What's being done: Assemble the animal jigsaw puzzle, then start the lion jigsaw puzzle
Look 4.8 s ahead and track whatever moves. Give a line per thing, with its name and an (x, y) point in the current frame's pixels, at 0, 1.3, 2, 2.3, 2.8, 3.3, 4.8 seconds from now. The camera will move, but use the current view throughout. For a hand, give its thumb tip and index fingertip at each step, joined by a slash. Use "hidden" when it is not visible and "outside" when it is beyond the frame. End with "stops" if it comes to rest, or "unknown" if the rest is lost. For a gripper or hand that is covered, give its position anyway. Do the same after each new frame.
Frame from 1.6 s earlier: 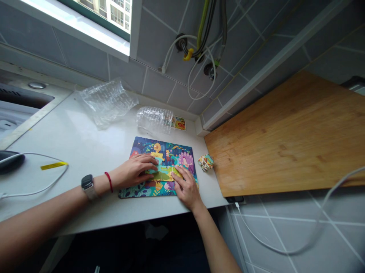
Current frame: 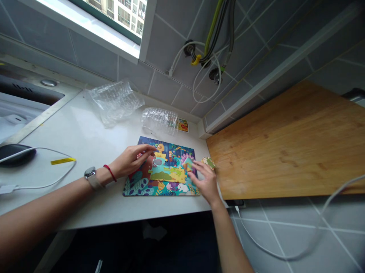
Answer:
teal puzzle piece: (189, 163) (204, 193) hidden hidden hidden hidden hidden
green treetop puzzle piece: (210, 162) (210, 162) (210, 162) (210, 163) (207, 160) (219, 155) (159, 148)
left hand: (152, 152)/(156, 152) (153, 179)/(159, 150) (201, 174)/(202, 170) (214, 169)/(212, 159) (206, 162)/(210, 153) (223, 163)/(214, 153) (158, 156)/(161, 145)
right hand: (190, 172)/(190, 165) (200, 186)/(197, 182) (215, 179)/(210, 181) (214, 179)/(210, 182) stops

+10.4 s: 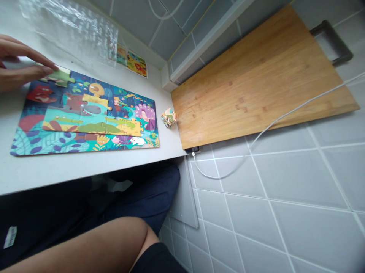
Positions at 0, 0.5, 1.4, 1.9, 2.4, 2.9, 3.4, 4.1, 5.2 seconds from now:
green treetop puzzle piece: hidden (60, 77) (54, 73) (55, 74) (50, 70) stops
cream and green puzzle piece: (169, 116) (169, 116) (170, 117) (170, 118) (147, 131) (147, 131) (145, 130) (121, 130) (90, 119)

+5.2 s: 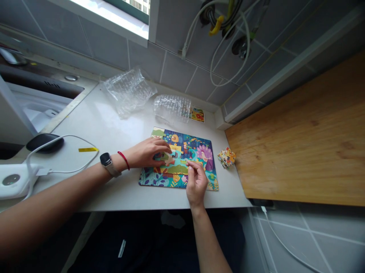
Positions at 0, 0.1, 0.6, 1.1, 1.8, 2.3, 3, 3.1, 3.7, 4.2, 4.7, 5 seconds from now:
cream and green puzzle piece: (168, 159) (165, 155) (157, 142) (160, 144) (180, 159) (182, 160) (172, 137) stops
left hand: (167, 161)/(172, 155) (164, 157)/(170, 152) (157, 148)/(161, 139) (163, 148)/(168, 140) (173, 164)/(180, 148) (156, 137)/(159, 127) (157, 136)/(158, 127) (157, 137)/(158, 127) (157, 137)/(158, 128) (158, 136)/(159, 129) (163, 143)/(168, 143) (163, 143)/(167, 144)
right hand: (191, 167)/(186, 164) (190, 167)/(184, 165) (184, 167)/(178, 166) (182, 167)/(177, 165) (186, 168)/(186, 168) (189, 167)/(188, 166) (175, 142)/(176, 140) (172, 139)/(172, 137) (169, 139)/(167, 139) (207, 148)/(202, 147) (231, 161)/(234, 152) (226, 162)/(227, 151)

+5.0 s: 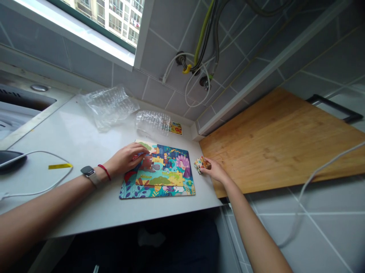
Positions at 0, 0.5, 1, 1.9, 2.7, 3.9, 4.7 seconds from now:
orange animal puzzle piece: (205, 163) (203, 163) (201, 163) (200, 163) (187, 161) (151, 161) (149, 163)
left hand: (146, 154)/(149, 155) (145, 154)/(149, 154) (144, 152)/(148, 152) (144, 152)/(147, 152) (145, 152)/(148, 151) (149, 168)/(150, 163) (145, 168)/(152, 160)
right hand: (201, 169)/(201, 159) (200, 169)/(201, 158) (199, 167)/(198, 158) (200, 167)/(200, 161) (184, 166)/(186, 157) (154, 185)/(157, 166) (155, 185)/(156, 169)

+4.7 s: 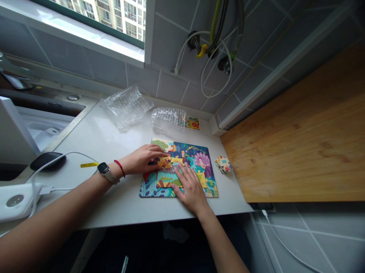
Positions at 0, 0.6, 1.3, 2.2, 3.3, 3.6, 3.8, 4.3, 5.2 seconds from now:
assembled crocodile puzzle section: (173, 178) (173, 178) (190, 179) (181, 189) (173, 195) (173, 194) (172, 194) (172, 194) (171, 189)
orange animal puzzle piece: (165, 162) (164, 163) (163, 160) (163, 162) (170, 161) (170, 161) (170, 162) (170, 162) (173, 158)
left hand: (163, 167)/(169, 159) (162, 167)/(168, 160) (163, 161)/(167, 158) (165, 165)/(167, 160) (168, 169)/(169, 169) (167, 168)/(170, 169) (166, 170)/(170, 171) (165, 169)/(168, 172) (156, 152)/(165, 152)
right hand: (173, 185)/(173, 167) (173, 185)/(174, 167) (211, 169)/(210, 160) (177, 198)/(177, 178) (165, 209)/(167, 185) (165, 208)/(167, 185) (165, 208)/(167, 185) (165, 208)/(167, 185) (162, 197)/(168, 177)

